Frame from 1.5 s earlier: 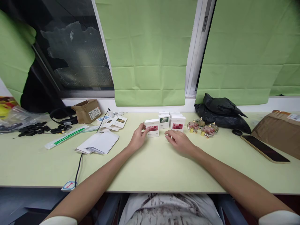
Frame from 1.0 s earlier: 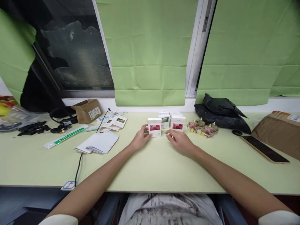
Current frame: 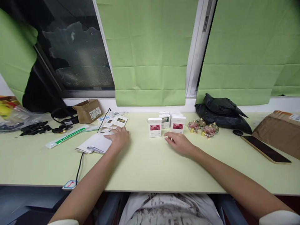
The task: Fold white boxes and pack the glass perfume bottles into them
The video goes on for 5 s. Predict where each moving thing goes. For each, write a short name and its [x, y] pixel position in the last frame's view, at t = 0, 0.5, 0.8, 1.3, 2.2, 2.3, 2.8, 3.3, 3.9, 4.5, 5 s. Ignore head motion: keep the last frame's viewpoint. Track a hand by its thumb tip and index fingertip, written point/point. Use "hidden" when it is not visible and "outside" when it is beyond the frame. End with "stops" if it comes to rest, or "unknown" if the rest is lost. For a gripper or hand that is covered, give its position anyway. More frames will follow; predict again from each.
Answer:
white folding cardboard insert: [104, 141] [132, 138] [133, 139] [142, 131] [158, 136] [158, 135] [156, 135] [155, 135] [156, 135] [156, 128] [156, 129]
left hand: [127, 131]/[125, 130] [143, 134]/[140, 130] [140, 134]/[136, 132] [140, 123]/[136, 121] [150, 130]/[151, 132] [150, 129]/[150, 133] [148, 126]/[147, 130] [148, 126]/[146, 130] [149, 127]/[148, 131] [157, 134]/[146, 121] [158, 135]/[149, 122]
right hand: [167, 138]/[164, 137] [167, 140]/[164, 138] [167, 141]/[163, 139] [166, 141]/[163, 140] [169, 138]/[165, 128] [170, 137]/[167, 128] [167, 147]/[161, 137] [167, 144]/[161, 136] [166, 141]/[162, 137] [169, 136]/[167, 124] [168, 135]/[165, 130]

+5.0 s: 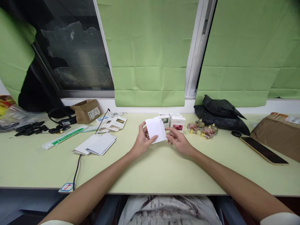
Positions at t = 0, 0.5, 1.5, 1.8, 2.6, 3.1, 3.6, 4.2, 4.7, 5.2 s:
white box with red flower picture: [178, 125] [178, 125] [178, 125] [178, 125] [178, 125] [177, 128] [176, 131] [167, 140] [162, 134] [160, 132]
white folding cardboard insert: [156, 130] [160, 134] [158, 140] [160, 138] [167, 126] [174, 121] [173, 122] [160, 135] [169, 125] [165, 128]
left hand: [158, 136]/[148, 122] [161, 140]/[156, 128] [162, 143]/[158, 138] [162, 144]/[160, 135] [155, 135]/[156, 127] [155, 135]/[154, 139] [156, 136]/[155, 140] [163, 145]/[161, 137] [154, 138]/[156, 131] [151, 134]/[153, 127]
right hand: [167, 136]/[164, 131] [164, 141]/[167, 140] [164, 143]/[162, 138] [166, 138]/[165, 134] [173, 129]/[174, 124] [179, 123]/[182, 116] [178, 125]/[178, 122] [171, 138]/[169, 134] [177, 130]/[179, 127] [172, 131]/[174, 127]

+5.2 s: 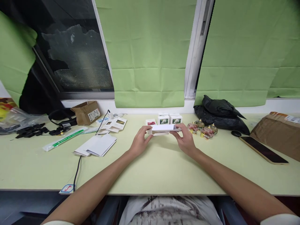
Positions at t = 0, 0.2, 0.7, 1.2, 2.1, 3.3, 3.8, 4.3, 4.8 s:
white box with red flower picture: [160, 133] [160, 134] [160, 135] [160, 135] [162, 138] stops
white folding cardboard insert: [165, 128] [163, 130] [161, 131] [162, 130] [162, 135] stops
left hand: [151, 135]/[152, 128] [150, 134]/[151, 127] [150, 134]/[153, 128] [151, 134]/[153, 128] [153, 137]/[156, 130] [154, 138]/[157, 132] [154, 140]/[156, 134] [154, 139]/[155, 133] [151, 138]/[154, 132]
right hand: [172, 131]/[174, 128] [173, 132]/[172, 130] [172, 132]/[168, 130] [173, 132]/[169, 129] [170, 134]/[165, 133] [169, 136]/[165, 138] [167, 138]/[167, 139] [164, 140]/[166, 142] [163, 147]/[164, 141]

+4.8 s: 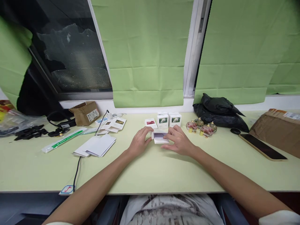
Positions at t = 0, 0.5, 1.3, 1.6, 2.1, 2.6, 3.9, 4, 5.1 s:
white box with red flower picture: [150, 124] [150, 124] [151, 124] [149, 128] [148, 132] [152, 135] [157, 127] stops
white box with red flower picture: [161, 138] [160, 133] [174, 126] [174, 126] [172, 127] stops
left hand: [150, 137]/[154, 132] [156, 137]/[154, 131] [151, 137]/[152, 128] [149, 132]/[151, 130] [150, 133]/[145, 135] [153, 136]/[149, 134] [153, 134]/[151, 123] [154, 135]/[152, 124] [151, 134]/[151, 134]
right hand: [162, 146]/[164, 140] [166, 136]/[167, 124] [175, 126]/[178, 119] [177, 126]/[179, 119] [175, 127]/[176, 120] [179, 124]/[181, 120] [164, 141]/[162, 126] [163, 141]/[162, 127] [179, 123]/[179, 128]

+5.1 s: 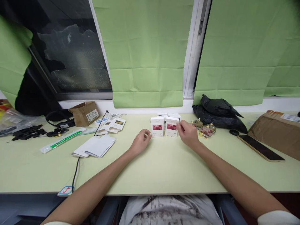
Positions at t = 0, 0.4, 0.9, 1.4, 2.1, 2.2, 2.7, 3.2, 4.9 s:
round glass perfume bottle: [191, 127] [191, 127] [189, 126] [189, 125] [172, 130] [167, 134] [160, 144] stops
left hand: [151, 135]/[150, 135] [151, 135]/[151, 136] [152, 136]/[152, 137] [152, 137]/[152, 137] [155, 139]/[156, 138] [157, 142]/[158, 137] [163, 148]/[161, 140] [163, 149]/[161, 147] [161, 146]/[155, 146]
right hand: [178, 124]/[179, 129] [191, 120]/[192, 120] [192, 122]/[194, 123] [191, 120]/[193, 121] [178, 128]/[178, 126] [172, 132]/[171, 130] [163, 140]/[161, 140] [162, 142]/[161, 142] [195, 128]/[194, 125]

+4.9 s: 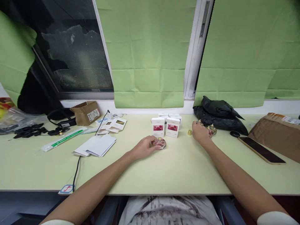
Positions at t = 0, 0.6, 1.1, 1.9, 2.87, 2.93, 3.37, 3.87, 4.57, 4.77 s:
small gold bottle cap: hidden hidden [166, 131] [162, 138] stops
right hand: [195, 129]/[194, 126] [195, 130]/[193, 127] [170, 133]/[166, 131] [165, 138]/[159, 137] [164, 139]/[160, 139] [164, 139]/[160, 139] [164, 139]/[160, 139] [163, 138]/[161, 140] [163, 139]/[160, 138] [163, 139]/[160, 136]

